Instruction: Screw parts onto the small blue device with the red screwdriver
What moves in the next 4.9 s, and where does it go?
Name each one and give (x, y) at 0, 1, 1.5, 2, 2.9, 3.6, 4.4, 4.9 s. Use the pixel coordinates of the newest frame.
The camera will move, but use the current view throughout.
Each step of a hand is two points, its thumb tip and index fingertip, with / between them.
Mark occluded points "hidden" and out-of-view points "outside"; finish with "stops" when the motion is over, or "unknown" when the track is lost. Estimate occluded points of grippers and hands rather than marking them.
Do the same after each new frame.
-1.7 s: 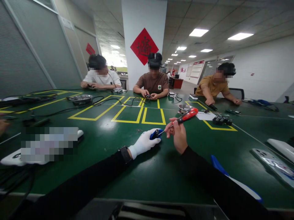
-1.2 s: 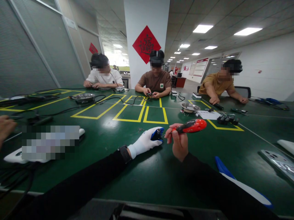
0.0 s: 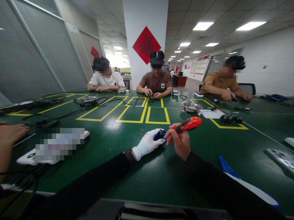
red and black screwdriver: (185, 126) (176, 116) (183, 120) (183, 120) (183, 127) (187, 127) (183, 118) (184, 118)
left hand: (165, 139)/(165, 132) (165, 138)/(166, 132) (168, 138)/(168, 134) (167, 140)/(167, 134) (166, 142)/(166, 134) (166, 140)/(165, 139) stops
right hand: (172, 129)/(171, 128) (171, 125)/(169, 119) (174, 124)/(174, 116) (174, 126)/(175, 122) (171, 132)/(168, 135) (171, 127)/(172, 124) (174, 125)/(172, 120) (174, 125)/(173, 119)

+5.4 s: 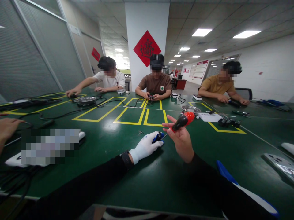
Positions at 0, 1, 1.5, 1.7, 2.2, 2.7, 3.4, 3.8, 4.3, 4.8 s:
red and black screwdriver: (181, 123) (187, 127) (203, 125) (200, 125) (177, 130) (169, 132) (172, 130) (175, 129) (174, 127) (164, 140)
small black device: (158, 137) (158, 137) (158, 137) (157, 139) (155, 143) stops
left hand: (163, 142)/(163, 139) (162, 142)/(163, 139) (161, 143)/(161, 129) (160, 144)/(158, 126) (141, 123)/(141, 116) (144, 128)/(138, 120) (142, 127)/(140, 119) (145, 125)/(146, 125) (143, 123)/(145, 125) (143, 124)/(144, 125)
right hand: (168, 130)/(169, 125) (177, 128)/(174, 130) (199, 122)/(191, 125) (194, 121)/(189, 122) (172, 128)/(172, 127) (167, 130)/(166, 131) (170, 129)/(168, 130) (174, 127)/(172, 129) (170, 128)/(170, 123) (168, 139)/(162, 136)

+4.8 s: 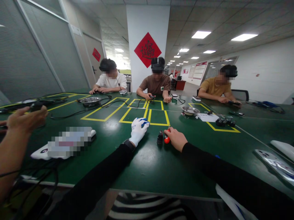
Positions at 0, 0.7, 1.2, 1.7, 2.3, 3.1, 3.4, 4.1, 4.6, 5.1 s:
red and black screwdriver: (167, 137) (174, 146) stops
left hand: (149, 123)/(149, 124) (148, 122)/(148, 124) (149, 124)/(149, 124) (150, 124)/(151, 125) (151, 123)/(154, 128) (151, 125)/(152, 132) (153, 127)/(155, 131) (164, 143)/(165, 129) (164, 142)/(166, 133) (163, 142)/(164, 132)
right hand: (171, 136)/(165, 133) (171, 152)/(158, 151) unknown

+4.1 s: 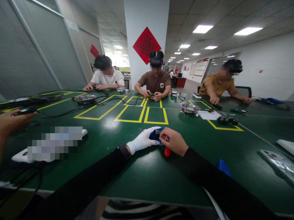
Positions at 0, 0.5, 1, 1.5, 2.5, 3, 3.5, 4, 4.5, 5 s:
red and black screwdriver: (167, 152) (167, 152) (167, 152) (167, 152) (166, 147) (174, 122) (184, 122) (176, 124) (182, 121) (178, 122)
left hand: (160, 143)/(162, 128) (161, 143)/(162, 132) (160, 143)/(161, 132) (160, 143)/(160, 131) (161, 129)/(163, 127) (164, 139)/(165, 126) stops
right hand: (162, 139)/(162, 138) (161, 138)/(162, 139) (161, 139)/(160, 139) (161, 139)/(160, 141) (169, 145)/(162, 144) (168, 129)/(170, 123) (174, 123)/(172, 119) (177, 120)/(171, 123) (173, 127)/(172, 123) (169, 129)/(168, 125)

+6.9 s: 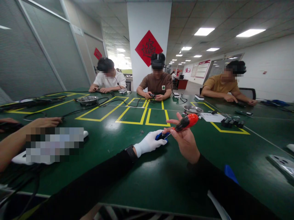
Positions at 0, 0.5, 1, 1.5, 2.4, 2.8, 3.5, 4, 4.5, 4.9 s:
red and black screwdriver: (183, 125) (182, 121) (183, 121) (187, 123) (191, 125) (189, 125) (190, 128) (188, 126) (181, 121) (181, 124)
left hand: (167, 141)/(167, 136) (167, 142)/(168, 136) (167, 142)/(168, 134) (167, 143)/(169, 135) (167, 146)/(169, 137) (168, 144)/(168, 138) (168, 145)/(168, 140) (168, 143)/(167, 141) stops
right hand: (172, 130)/(175, 116) (172, 131)/(175, 122) (174, 129)/(173, 123) (178, 127)/(177, 122) (180, 128)/(180, 125) (178, 129)/(178, 125) (177, 131)/(176, 128) (176, 130)/(176, 127) (173, 132)/(169, 125) (173, 133)/(170, 127)

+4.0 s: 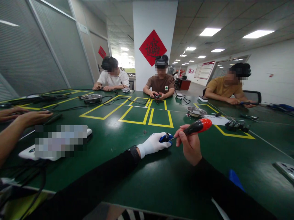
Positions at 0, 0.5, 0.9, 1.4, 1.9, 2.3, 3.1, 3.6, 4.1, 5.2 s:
red and black screwdriver: (194, 128) (187, 123) (187, 126) (190, 126) (189, 125) (192, 127) (191, 126) (192, 126) (194, 126) (198, 131)
right hand: (181, 132)/(181, 128) (179, 133)/(174, 127) (178, 135)/(175, 129) (179, 135)/(176, 128) (179, 135)/(177, 128) (181, 134)/(179, 128) (181, 134)/(179, 128) (180, 131)/(180, 129) (183, 130)/(183, 122) (182, 132)/(179, 136)

